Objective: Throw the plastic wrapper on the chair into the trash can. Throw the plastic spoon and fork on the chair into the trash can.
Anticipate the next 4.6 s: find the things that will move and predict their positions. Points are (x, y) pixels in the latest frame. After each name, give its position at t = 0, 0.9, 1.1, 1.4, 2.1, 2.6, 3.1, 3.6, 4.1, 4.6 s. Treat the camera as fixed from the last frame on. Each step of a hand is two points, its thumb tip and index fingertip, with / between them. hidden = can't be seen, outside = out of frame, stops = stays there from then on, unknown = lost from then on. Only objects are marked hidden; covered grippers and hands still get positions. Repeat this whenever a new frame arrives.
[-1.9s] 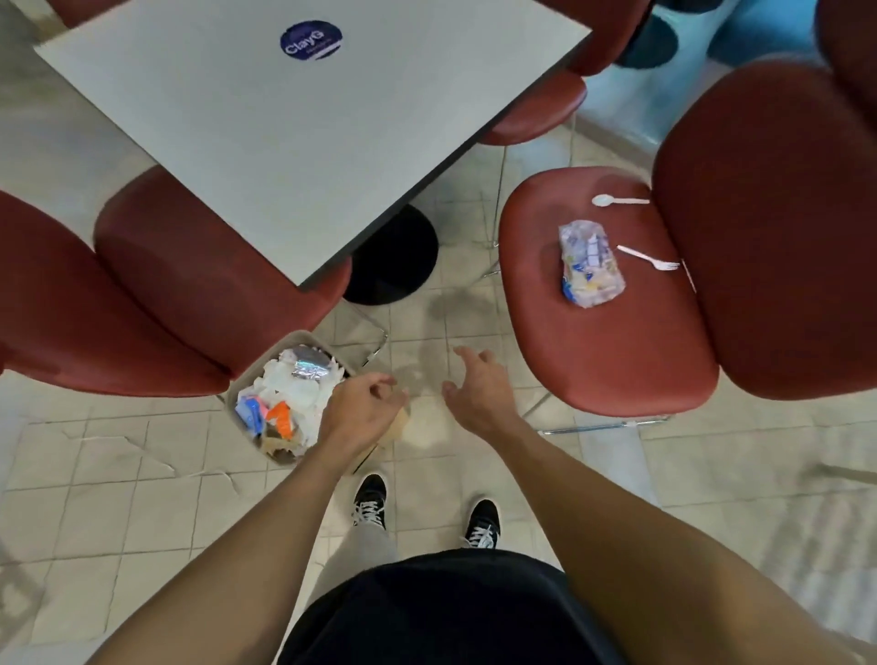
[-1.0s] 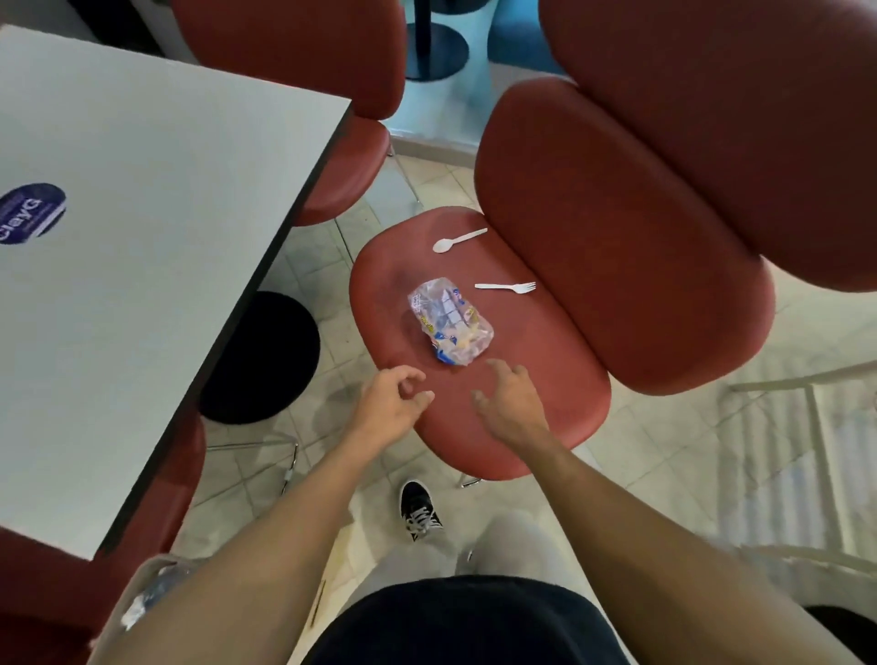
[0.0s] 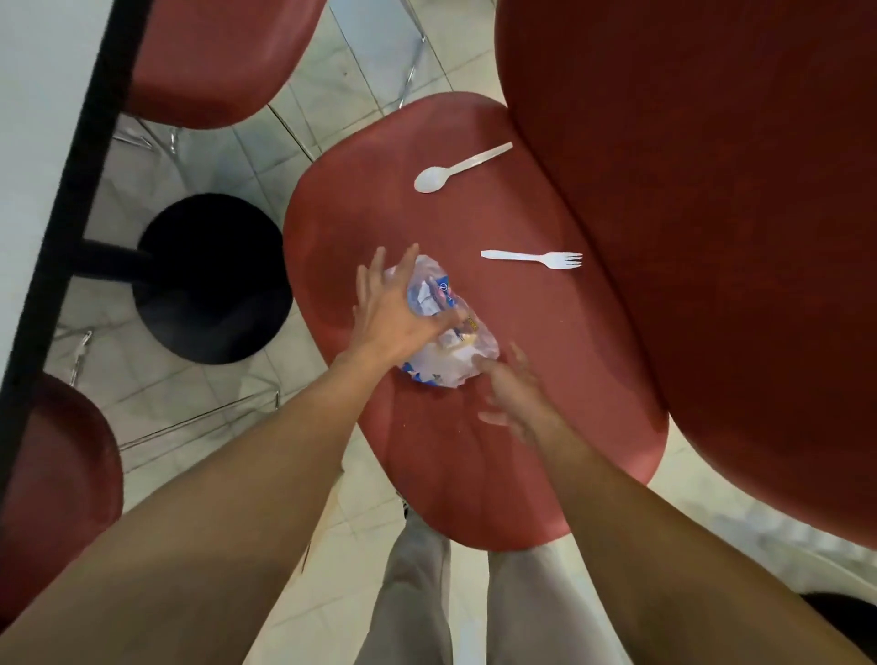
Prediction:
clear printed plastic wrapper: (441, 326) (317, 470) (252, 528) (143, 656) outside outside outside stops
left hand: (463, 312)/(411, 245) (305, 466)/(288, 437) (234, 532)/(209, 508) outside/(98, 639) outside outside outside outside (204, 537)/(200, 511) (419, 277)/(421, 264)
right hand: (471, 358)/(503, 339) (322, 489)/(303, 437) (240, 547)/(227, 487) outside/(64, 646) outside outside outside outside/(91, 645) (305, 490)/(293, 443) (497, 306)/(474, 271)

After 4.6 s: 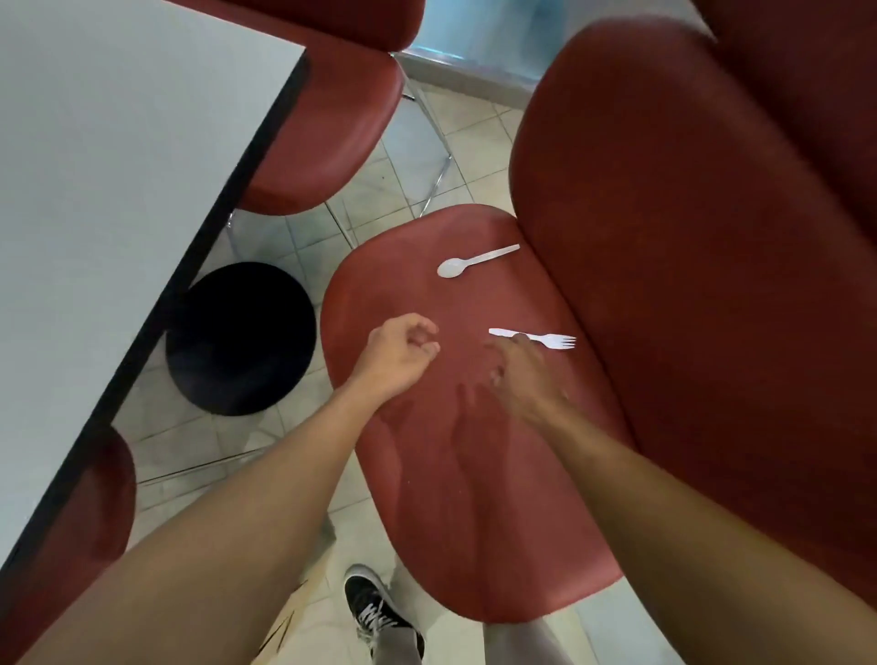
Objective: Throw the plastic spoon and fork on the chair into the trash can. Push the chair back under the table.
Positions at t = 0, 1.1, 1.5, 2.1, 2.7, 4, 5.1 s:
white plastic spoon: (476, 261) (460, 321) (395, 446) outside outside outside outside
white plastic fork: (533, 337) (508, 372) (430, 480) outside outside outside hidden
left hand: (436, 345)/(438, 336) (439, 346)/(446, 335) (407, 473)/(399, 450) outside outside outside outside
right hand: (499, 375)/(481, 345) (513, 377)/(509, 373) (419, 468)/(427, 461) outside outside outside outside

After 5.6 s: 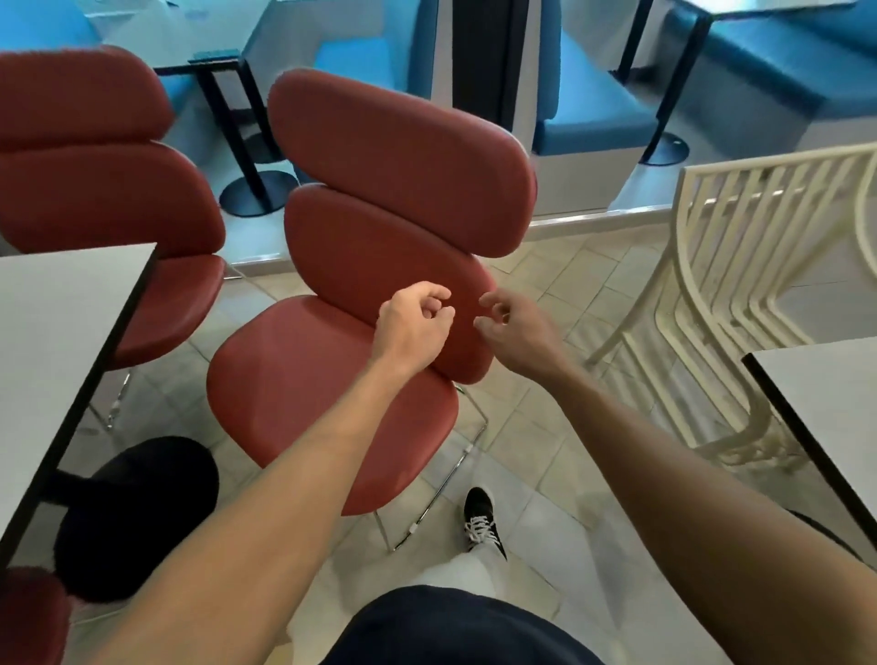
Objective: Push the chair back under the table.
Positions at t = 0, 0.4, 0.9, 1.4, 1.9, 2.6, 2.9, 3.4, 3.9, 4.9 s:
red padded chair: (377, 295) (377, 295) (367, 288) (364, 310) (361, 316) (349, 341) (348, 350) (337, 366) (334, 377) (321, 405)
left hand: (449, 309)/(451, 297) (504, 193)/(498, 170) (550, 197)/(488, 153) (539, 199)/(474, 163) (536, 215)/(471, 169) (502, 288)/(490, 264) (495, 386)/(436, 290) (489, 286)/(432, 249) (472, 232)/(432, 245) (474, 254)/(407, 266)
right hand: (479, 314)/(479, 297) (521, 185)/(520, 172) (507, 140)/(515, 119) (487, 142)/(493, 118) (485, 159)/(488, 133) (459, 281)/(470, 228) (460, 324)/(458, 249) (413, 230)/(414, 253) (408, 201)/(417, 227) (398, 221)/(425, 244)

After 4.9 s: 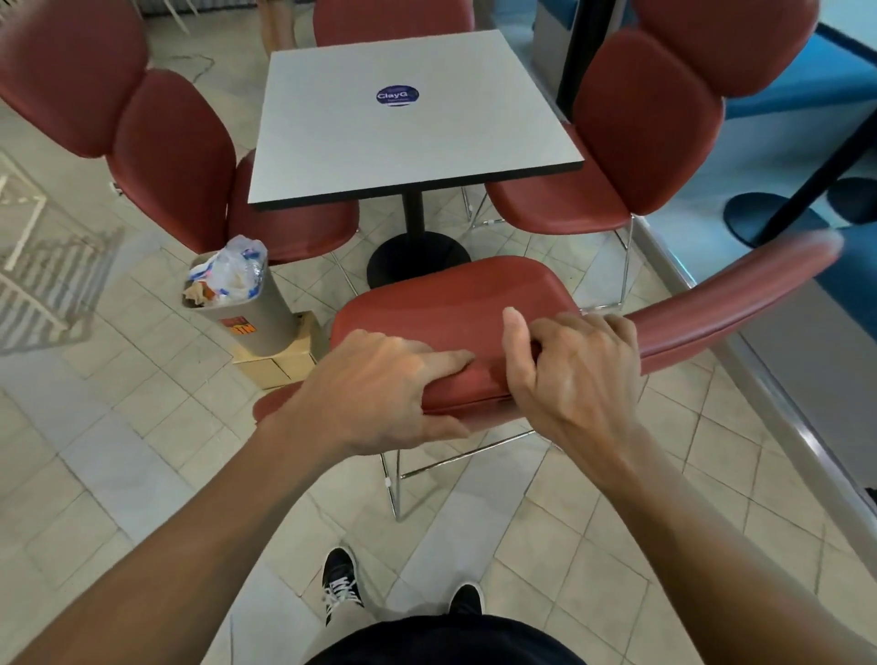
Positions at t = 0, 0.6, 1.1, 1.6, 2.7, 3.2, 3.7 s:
red padded chair: (486, 357) (478, 338) (475, 324) (462, 297) (449, 292) (432, 278) (433, 275)
left hand: (485, 423)/(476, 346) (472, 343)/(421, 343) (438, 293)/(421, 327) (410, 259)/(389, 301) (404, 244)/(387, 280) (390, 261)/(350, 290) (382, 250)/(353, 284)
right hand: (519, 312)/(538, 368) (553, 287)/(564, 329) (518, 273)/(538, 306) (512, 247)/(529, 288) (500, 235)/(515, 271) (500, 243)/(513, 274) (495, 242)/(503, 266)

